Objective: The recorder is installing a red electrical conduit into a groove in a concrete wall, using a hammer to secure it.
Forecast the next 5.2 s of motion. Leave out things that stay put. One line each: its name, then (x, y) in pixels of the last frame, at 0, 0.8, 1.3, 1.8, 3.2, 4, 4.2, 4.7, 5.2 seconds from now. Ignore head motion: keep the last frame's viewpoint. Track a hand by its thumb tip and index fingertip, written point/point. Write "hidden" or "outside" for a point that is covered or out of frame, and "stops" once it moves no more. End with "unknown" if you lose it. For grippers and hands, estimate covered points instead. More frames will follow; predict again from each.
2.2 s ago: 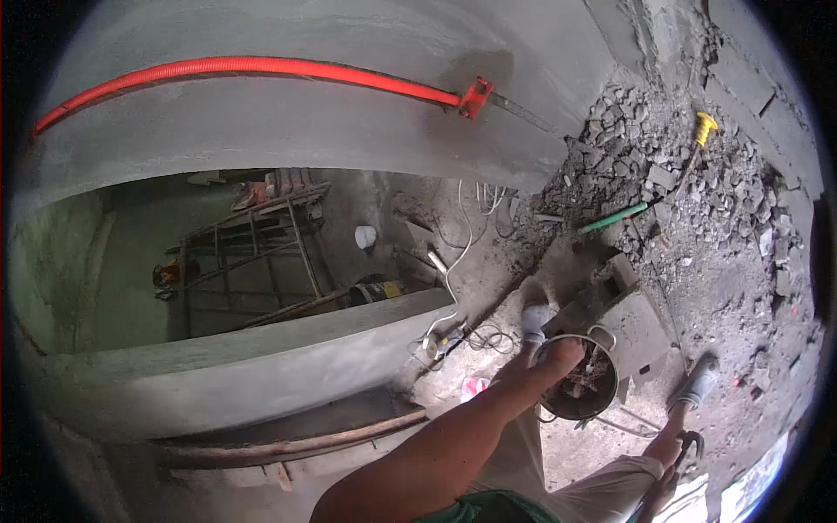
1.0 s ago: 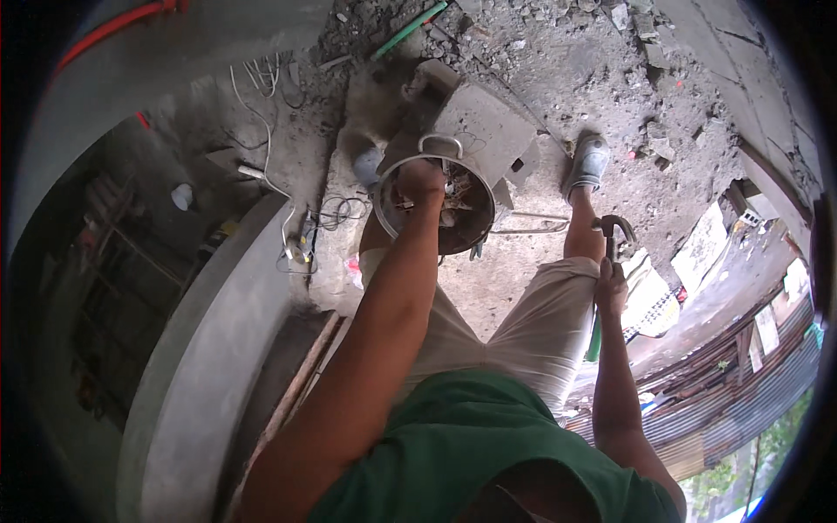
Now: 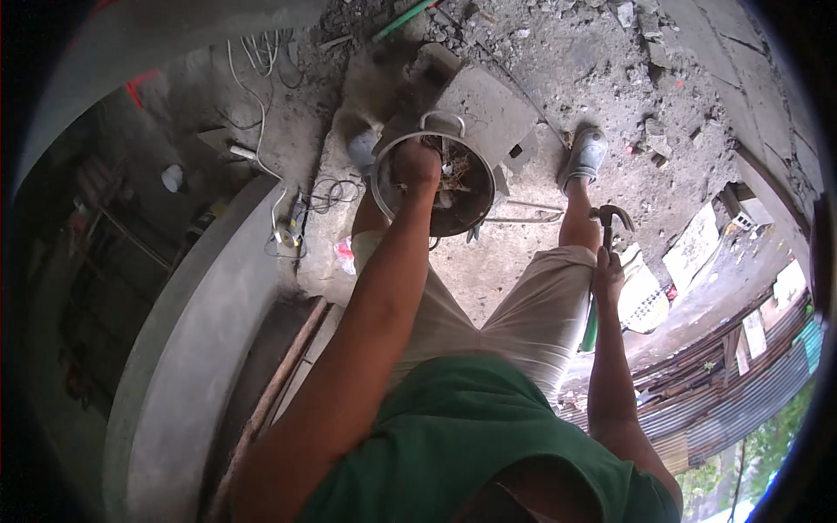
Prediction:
claw hammer with green handle: (604, 268) (605, 267) (603, 253) (601, 231) (433, 26) hidden hidden hidden hidden
left hand: (428, 139)/(423, 137) (426, 141)/(420, 138) (366, 139)/(371, 134) unknown
right hand: (604, 244)/(602, 252) (603, 243)/(603, 251) (595, 240)/(598, 229) (597, 217)/(596, 221) (406, 1)/(409, 22) unknown

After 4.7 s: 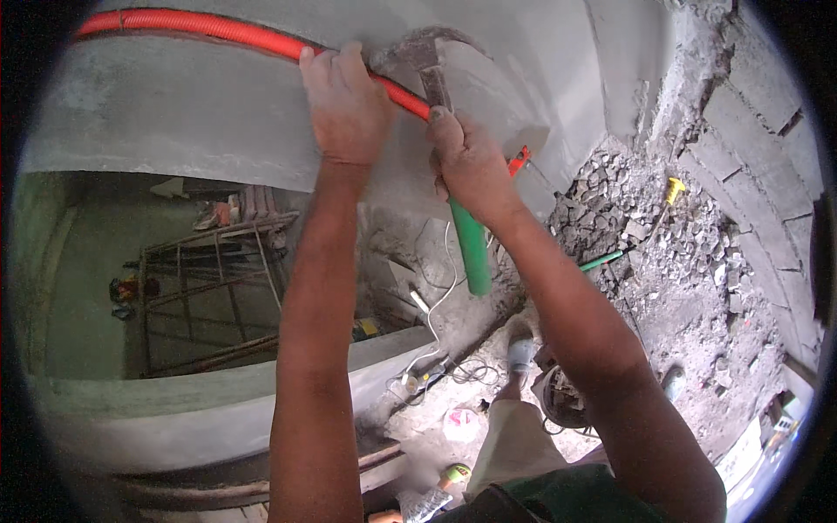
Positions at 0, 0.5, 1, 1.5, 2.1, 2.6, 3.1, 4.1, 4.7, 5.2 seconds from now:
claw hammer with green handle: (452, 160) (449, 155) (446, 159) (457, 147) (504, 161) (677, 409) (649, 475) (644, 482) (645, 481) (651, 475)
left hand: (370, 71)/(363, 42) (367, 67)/(360, 42) (367, 65)/(356, 40) (364, 66)/(350, 35) (366, 68)/(354, 36) (323, 88)/(303, 59) (548, 368)/(548, 361) (574, 365)/(571, 368) (577, 356)/(577, 357) (577, 372)/(575, 369)
right hand: (439, 112)/(435, 137) (438, 108)/(434, 132) (435, 115)/(433, 136) (433, 102)/(438, 123) (496, 149)/(496, 135) (682, 381)/(676, 386) (653, 453)/(649, 461) (643, 465)/(646, 470) (646, 467)/(647, 473) (653, 458)/(654, 462)

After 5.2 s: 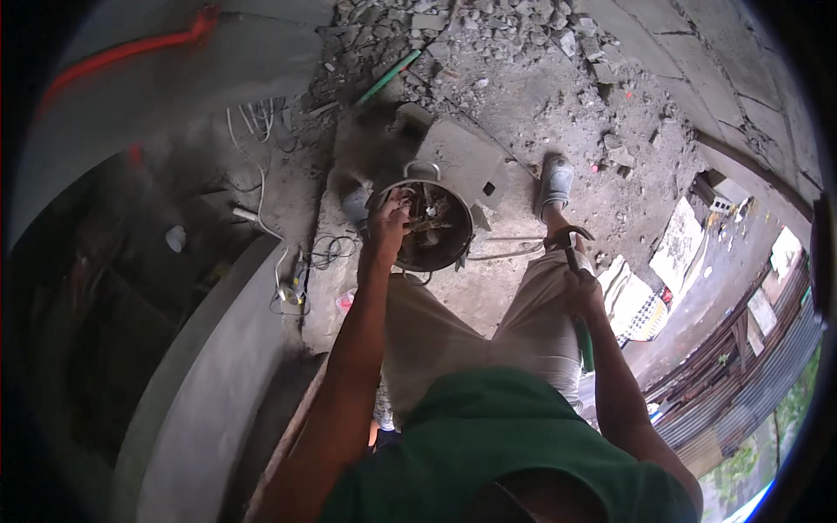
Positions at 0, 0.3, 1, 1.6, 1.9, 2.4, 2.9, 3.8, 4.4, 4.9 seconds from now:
claw hammer with green handle: (578, 290) (571, 284) (566, 276) (560, 286) (560, 285) (561, 281) (560, 279) (240, 73) (176, 78) (168, 80)
left hand: (407, 202)/(405, 200) (412, 212)/(413, 208) (306, 191)/(305, 185) (128, 48)/(128, 44) (129, 52)/(129, 46) (128, 58)/(127, 45) (93, 68)/(97, 51) (107, 58)/(110, 45) (111, 56)/(109, 51) (112, 54)/(109, 53)
right hand: (569, 270)/(575, 273) (560, 264)/(569, 262) (556, 256)/(559, 258) (551, 266)/(553, 268) (550, 263)/(551, 266) (551, 261)/(552, 264) (550, 258)/(553, 262) (219, 51)/(226, 69) (152, 51)/(164, 60) (152, 42)/(164, 53)

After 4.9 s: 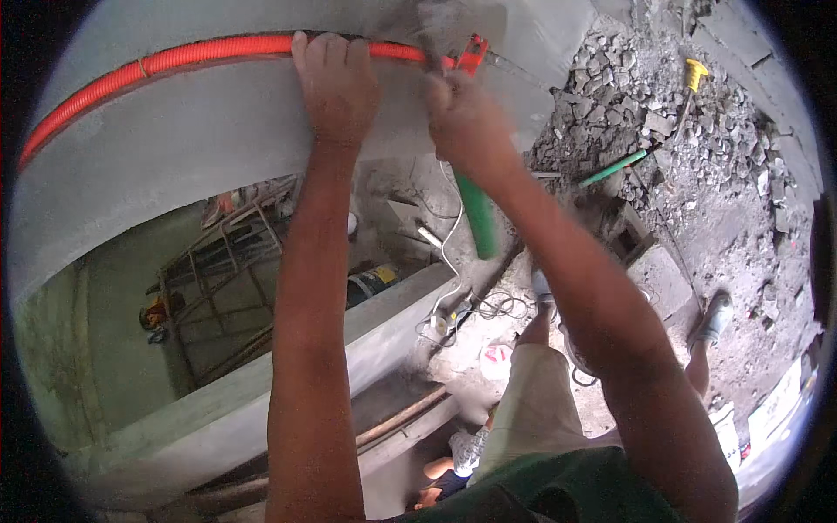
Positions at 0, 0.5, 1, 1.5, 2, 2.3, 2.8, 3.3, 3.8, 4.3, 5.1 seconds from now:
claw hammer with green handle: (454, 124) (553, 137) (683, 294) (494, 124) (451, 115) (444, 115) (540, 135) (686, 307) (689, 360) (697, 385) (684, 427)
left hand: (365, 48)/(363, 45) (370, 54)/(365, 45) (363, 49)/(358, 37) (369, 42)/(351, 32) (369, 41)/(354, 25) (369, 41)/(354, 25) (368, 44)/(355, 28) (400, 105)/(396, 88) (441, 94)/(429, 58) (447, 96)/(439, 63) (611, 303)/(603, 305)
right hand: (442, 69)/(446, 85) (542, 96)/(536, 108) (693, 259)/(678, 266) (475, 91)/(476, 108) (435, 71)/(444, 80) (432, 68)/(439, 78) (530, 102)/(527, 114) (695, 277)/(682, 287) (698, 332)/(685, 341) (710, 365)/(698, 368) (695, 401)/(685, 412)

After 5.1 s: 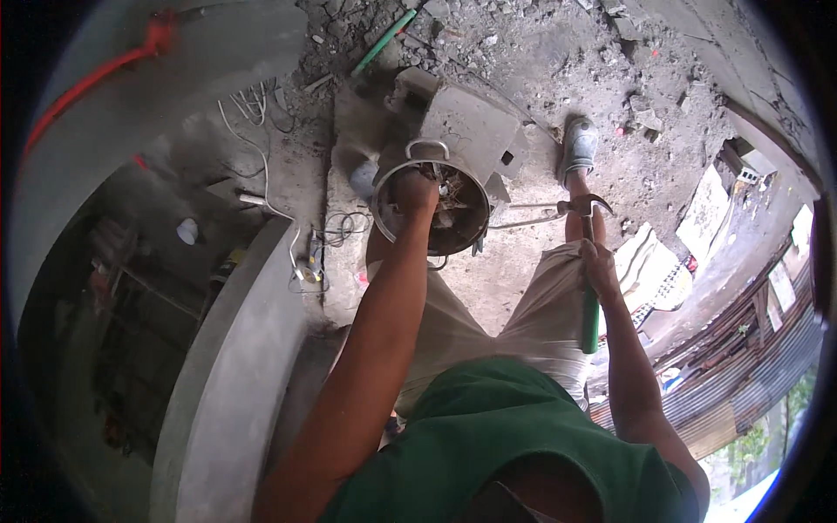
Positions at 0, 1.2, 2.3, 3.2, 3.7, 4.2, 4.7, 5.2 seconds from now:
left hand: (430, 172)/(424, 178) (428, 169)/(417, 173) (428, 160)/(426, 171) (408, 181)/(406, 180) (408, 196)/(404, 188) (422, 165)/(422, 160) (425, 172)/(421, 153) (419, 188)/(421, 175)

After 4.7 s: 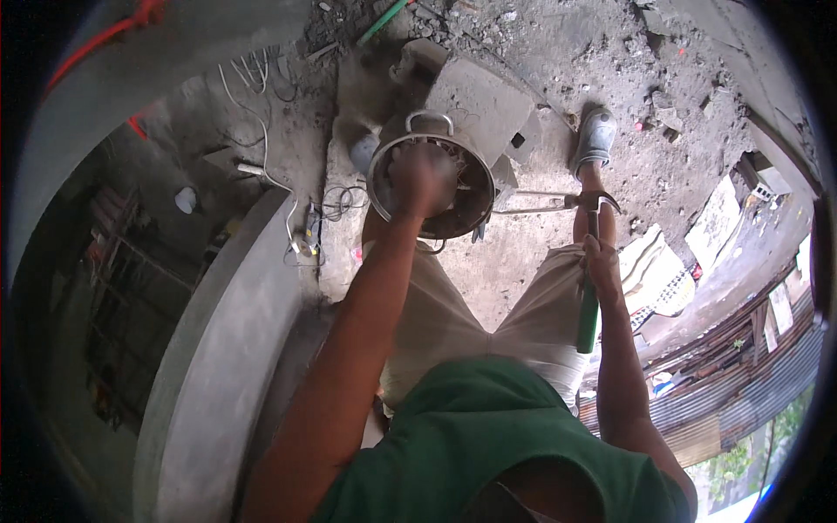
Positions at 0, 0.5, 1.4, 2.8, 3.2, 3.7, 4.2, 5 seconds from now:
claw hammer with green handle: (592, 265) (592, 265) (591, 267) (592, 264) (593, 264) (594, 253) (588, 252) (588, 249)
left hand: (428, 149)/(425, 128) (421, 165)/(424, 151) (413, 173)/(417, 166) (414, 161)/(406, 149) (417, 171)/(413, 161) (247, 124)/(251, 116) unknown
right hand: (590, 233)/(585, 244) (589, 230)/(583, 242) (588, 229)/(585, 239) (590, 226)/(585, 240) (588, 226)/(588, 233) (586, 219)/(604, 189) (584, 217)/(604, 190) (586, 214)/(597, 186)

